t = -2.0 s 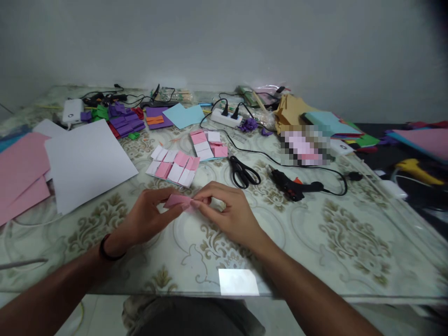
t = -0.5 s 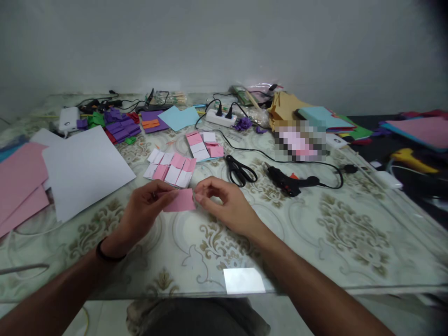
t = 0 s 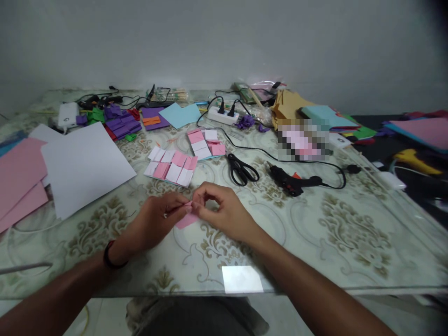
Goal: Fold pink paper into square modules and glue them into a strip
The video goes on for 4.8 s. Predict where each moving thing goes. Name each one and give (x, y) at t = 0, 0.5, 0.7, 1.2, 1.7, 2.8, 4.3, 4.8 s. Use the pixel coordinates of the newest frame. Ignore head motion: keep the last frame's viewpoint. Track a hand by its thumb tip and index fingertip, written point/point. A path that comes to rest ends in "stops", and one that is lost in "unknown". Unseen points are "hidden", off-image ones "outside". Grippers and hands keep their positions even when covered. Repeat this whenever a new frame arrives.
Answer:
folded pink paper square: (186, 216) (184, 217) (177, 207) (176, 197) (179, 196) (189, 208) (180, 207) (178, 192)
left hand: (189, 206)/(190, 208) (187, 204)/(185, 215) (177, 193)/(176, 201) (170, 184)/(173, 184) (174, 190)/(175, 185) (181, 208)/(180, 214) (172, 194)/(173, 199) (173, 189)/(167, 189)
right hand: (193, 204)/(194, 206) (191, 206)/(193, 207) (197, 203)/(197, 205) (186, 209)/(188, 208) (189, 203)/(192, 205) (204, 207)/(204, 208) (206, 203)/(205, 203) (194, 203)/(193, 205)

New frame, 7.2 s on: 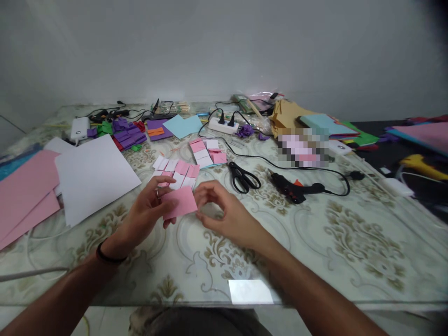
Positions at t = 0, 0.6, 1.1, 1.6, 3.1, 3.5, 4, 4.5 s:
folded pink paper square: (179, 203) (185, 208) (185, 208) (191, 195) (189, 213) (189, 215) (187, 215) (183, 209)
left hand: (181, 201)/(177, 186) (182, 204)/(179, 193) (187, 208)/(184, 204) (189, 217)/(185, 205) (192, 219)/(190, 218) (193, 216)/(191, 224) (192, 214)/(188, 223) (189, 210)/(190, 218)
right hand: (197, 214)/(196, 196) (193, 225)/(185, 223) (189, 228)/(182, 220) (197, 205)/(195, 203) (192, 207)/(193, 210) (191, 208)/(195, 214) (193, 206)/(197, 215) unknown

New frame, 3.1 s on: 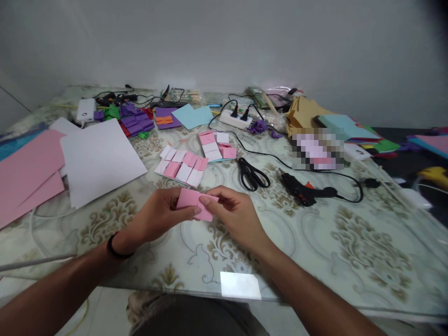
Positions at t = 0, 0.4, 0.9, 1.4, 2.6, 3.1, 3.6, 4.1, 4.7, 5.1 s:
folded pink paper square: (196, 204) (196, 206) (194, 206) (191, 200) (196, 207) (194, 203) (190, 200) (193, 200) (200, 193) (199, 198)
left hand: (199, 210)/(196, 210) (200, 208)/(197, 215) (200, 206)/(195, 215) (197, 201)/(197, 210) (197, 202)/(190, 216) (195, 203)/(195, 204) (192, 195)/(192, 194) (195, 200)/(189, 196) (198, 203)/(195, 204) (197, 205)/(194, 198)

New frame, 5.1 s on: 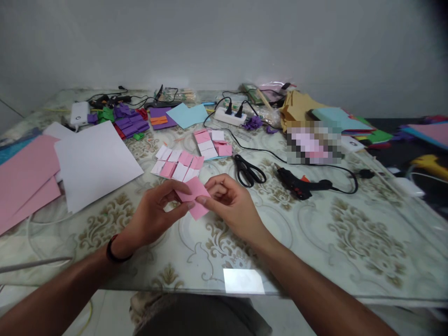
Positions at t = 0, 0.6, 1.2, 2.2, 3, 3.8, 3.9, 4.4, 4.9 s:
folded pink paper square: (195, 197) (192, 207) (191, 208) (192, 212) (191, 202) (190, 210) (189, 208) (192, 203) (197, 210)
left hand: (193, 204)/(189, 197) (196, 206)/(190, 207) (193, 208)/(189, 211) (194, 209)/(181, 218) (191, 204)/(187, 209) (190, 202)/(176, 219) (189, 200)/(174, 217) (179, 180)/(190, 199) (195, 206)/(195, 188)
right hand: (195, 200)/(206, 191) (194, 202)/(198, 207) (192, 201)/(198, 211) (196, 201)/(206, 212) (193, 204)/(208, 215) (195, 203)/(200, 206) (195, 201)/(202, 206) (199, 198)/(199, 200) (205, 198)/(196, 209)

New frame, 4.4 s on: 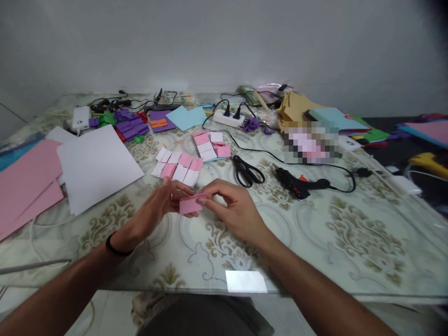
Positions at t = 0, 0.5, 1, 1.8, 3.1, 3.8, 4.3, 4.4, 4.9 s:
folded pink paper square: (192, 203) (197, 210) (189, 197) (201, 209) (197, 198) (190, 214) (191, 197) stops
left hand: (178, 181)/(189, 199) (195, 206)/(195, 188) (192, 200)/(189, 200) (196, 211)/(194, 215) (187, 199)/(184, 204) (190, 206)/(188, 213) (190, 195)/(190, 194) (192, 200)/(194, 201) (192, 204)/(194, 205)
right hand: (198, 198)/(198, 200) (204, 198)/(195, 209) (198, 199)/(200, 202) (198, 209)/(199, 209) (201, 198)/(201, 200) (201, 210)/(204, 211) (197, 206)/(207, 211) (200, 205)/(209, 209) (207, 207)/(210, 207)

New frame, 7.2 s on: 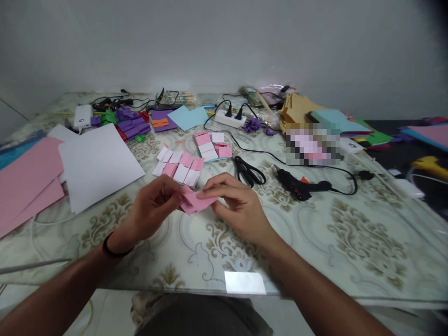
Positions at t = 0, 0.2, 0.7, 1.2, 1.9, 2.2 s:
right hand: (211, 201)/(198, 198) (208, 200)/(203, 200) (198, 198)/(204, 199) (200, 204)/(194, 195) (210, 196)/(199, 197) (217, 187)/(207, 183)

